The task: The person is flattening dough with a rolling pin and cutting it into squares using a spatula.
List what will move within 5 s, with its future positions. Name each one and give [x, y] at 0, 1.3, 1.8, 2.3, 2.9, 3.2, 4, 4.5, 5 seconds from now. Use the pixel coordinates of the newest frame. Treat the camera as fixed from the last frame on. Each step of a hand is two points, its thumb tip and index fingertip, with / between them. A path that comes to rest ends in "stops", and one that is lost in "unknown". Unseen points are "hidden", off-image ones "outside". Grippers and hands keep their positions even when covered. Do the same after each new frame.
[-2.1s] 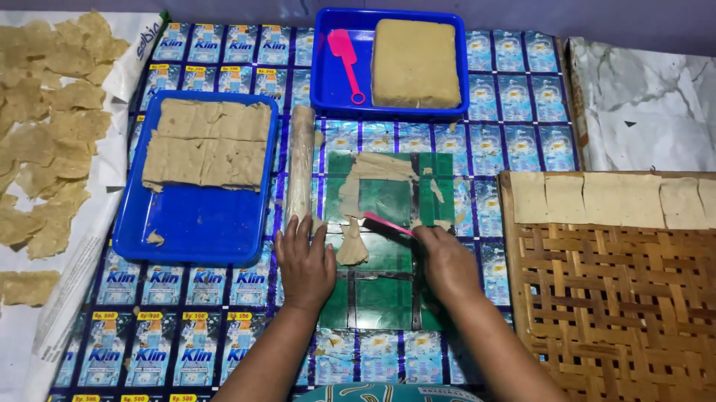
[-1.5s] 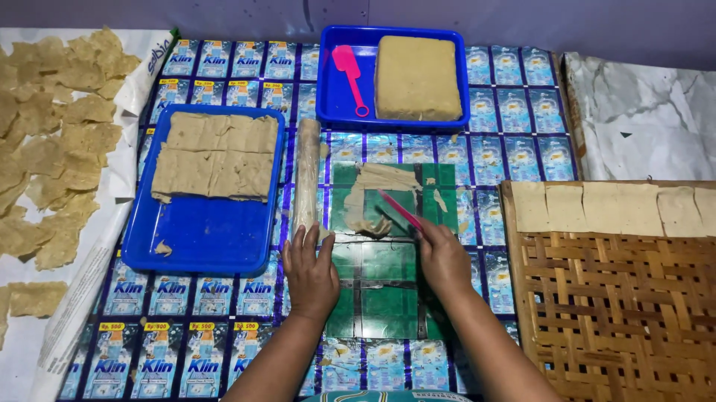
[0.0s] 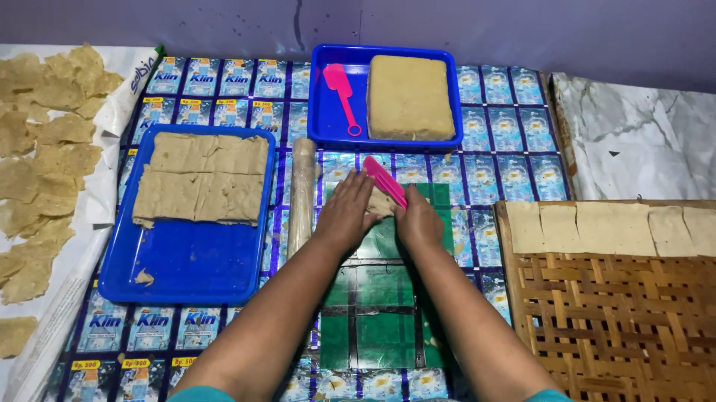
pink plastic spatula: [397, 197] [470, 224] [448, 218] hidden hidden hidden hidden hidden [459, 244]
wooden rolling pin: [300, 212] [279, 212] [288, 235] [378, 204] [374, 212] [368, 213] [376, 214] [373, 216] [367, 241]
beige piece of dough: [379, 203] [377, 210] [377, 210] [377, 210] [375, 222] [375, 227] [379, 225] [370, 200] [366, 220]
left hand: [380, 217]/[373, 177] [315, 227]/[300, 194] [290, 273]/[273, 235] [360, 210]/[354, 188] [339, 176]/[333, 191] [336, 178]/[328, 193] [343, 168]/[335, 159] [335, 186]/[333, 167] [338, 233]/[331, 211]
right hand: [395, 209]/[403, 203] [461, 241]/[473, 228] [426, 221]/[419, 203] [405, 187]/[419, 193] [404, 189]/[410, 199] [401, 189]/[407, 199] [401, 157]/[420, 127] [395, 182]/[401, 151] [391, 229]/[401, 198]

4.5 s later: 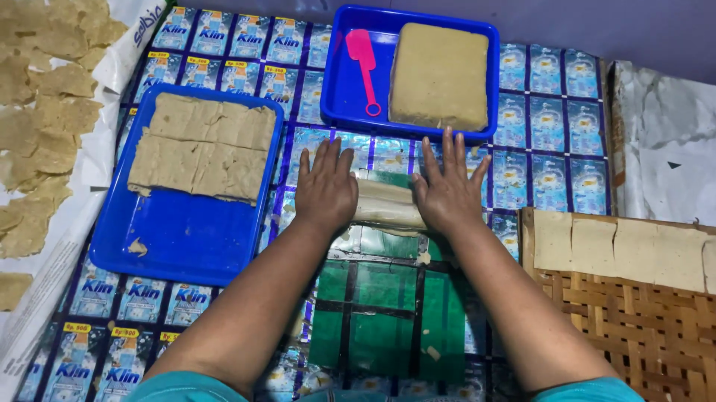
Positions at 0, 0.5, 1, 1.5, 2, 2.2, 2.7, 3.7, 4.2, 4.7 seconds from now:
pink plastic spatula: hidden [478, 250] [478, 250] [478, 250] [478, 250] [478, 250] [478, 250] [478, 250] [478, 250] [481, 229]
wooden rolling pin: [387, 210] [378, 240] [376, 258] [379, 217] [371, 238] [365, 250] [372, 249] [385, 202] [383, 243] [312, 220]
beige piece of dough: [386, 195] [380, 214] [381, 226] [383, 238] [371, 212] [370, 216] [377, 215] [381, 233] [385, 219] [385, 219]
left hand: [349, 176]/[349, 154] [348, 228]/[343, 203] [352, 255]/[338, 226] [343, 180]/[335, 155] [334, 226]/[333, 204] [332, 250]/[332, 224] [340, 243]/[336, 216] [350, 169]/[346, 139] [350, 254]/[346, 221] [312, 250]/[288, 227]
right hand: [415, 177]/[426, 143] [406, 227]/[420, 194] [403, 256]/[421, 223] [410, 178]/[419, 146] [401, 221]/[403, 191] [398, 242]/[406, 207] [405, 235]/[415, 202] [415, 166]/[425, 135] [442, 234]/[447, 208] [475, 240]/[476, 220]

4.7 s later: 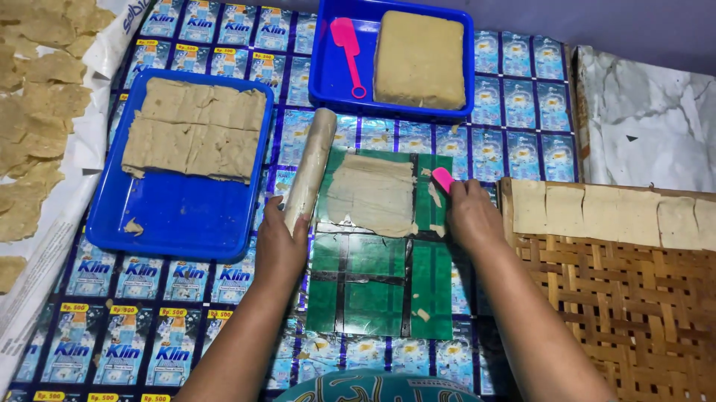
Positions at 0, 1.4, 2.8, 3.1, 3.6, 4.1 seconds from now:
pink plastic spatula: [461, 199] [439, 184] [412, 286] [415, 264] [396, 240] [358, 273]
right hand: [455, 209]/[456, 191] [410, 187]/[416, 187] [407, 261]/[415, 261] [408, 235]/[418, 235] [389, 215]/[399, 214] [354, 252]/[364, 241]

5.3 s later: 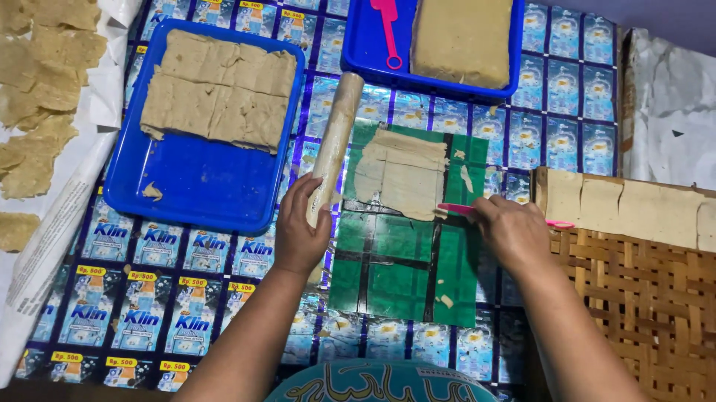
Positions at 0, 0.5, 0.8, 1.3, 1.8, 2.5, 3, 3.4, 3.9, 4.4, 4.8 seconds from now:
pink plastic spatula: [503, 217] [491, 212] [460, 207] [482, 223] [489, 236] [457, 202] [449, 197] [478, 182] [455, 269] [436, 274] [379, 260]
right hand: [480, 219]/[480, 219] [466, 214]/[469, 217] [430, 212]/[437, 215] [458, 215]/[457, 192] [462, 221]/[454, 211] [433, 198]/[452, 190] [426, 197]/[443, 181] [458, 177]/[471, 170] [439, 255]/[436, 268] [429, 260]/[422, 273] [362, 270]/[373, 249]

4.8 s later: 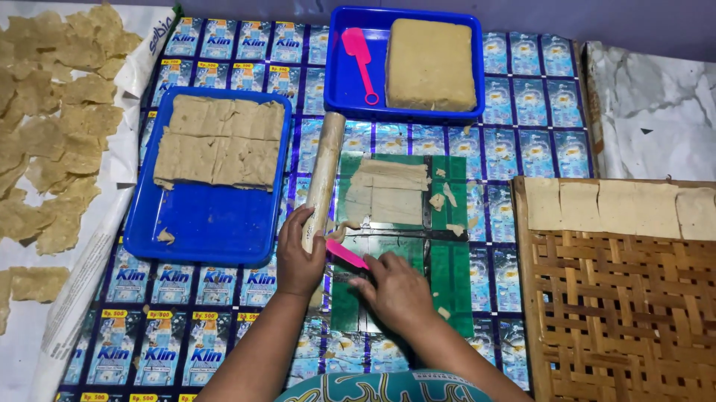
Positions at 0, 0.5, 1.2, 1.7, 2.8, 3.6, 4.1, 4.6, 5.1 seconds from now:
wooden rolling pin: [320, 201] [317, 199] [327, 183] stops
thin dough square: [396, 205] [396, 205] [390, 196] [386, 207] [384, 206] [412, 232] [592, 294] outside outside
left hand: [318, 234]/[313, 211] [318, 233]/[311, 210] [330, 187]/[368, 192] [311, 183]/[358, 183] [385, 210]/[383, 196] [409, 209]/[415, 204] [585, 279]/[583, 232] [595, 324]/[612, 288] [602, 316]/[603, 283]
right hand: [358, 281]/[366, 261] [410, 221]/[418, 210] [354, 210]/[353, 204] [385, 234]/[398, 213] [389, 200]/[394, 197] [457, 205]/[429, 206] [626, 291]/[615, 279] outside outside

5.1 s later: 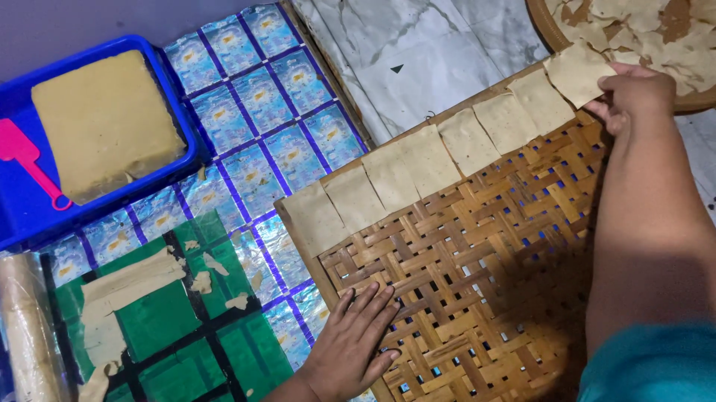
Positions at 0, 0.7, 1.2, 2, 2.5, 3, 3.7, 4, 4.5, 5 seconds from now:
pink plastic spatula: outside outside outside outside [279, 305] [197, 356] [210, 324] [224, 338] [205, 255] [237, 270]
wooden rolling pin: [34, 346] [34, 346] [34, 346] [34, 346] [34, 346] [58, 346] stops
beige piece of dough: [121, 290] [121, 290] [121, 290] [121, 290] [121, 290] [121, 290] [161, 283] [162, 283] stops
thin dough square: [580, 74] [559, 94] [559, 94] [559, 94] hidden hidden hidden hidden hidden hidden
left hand: [397, 351]/[395, 304] [392, 348]/[393, 305] [319, 399]/[325, 364] outside outside/[103, 397] [115, 384]/[107, 378] [144, 299]/[139, 296] [154, 304]/[151, 294] [112, 302]/[114, 282] [140, 314]/[129, 293]
right hand: [608, 79]/[613, 66] [630, 109]/[641, 93] [342, 317]/[346, 298] outside [275, 317]/[281, 293] [193, 365]/[191, 356] [204, 334]/[212, 322] [219, 354]/[221, 339] [205, 267]/[204, 255] [248, 276]/[245, 273]

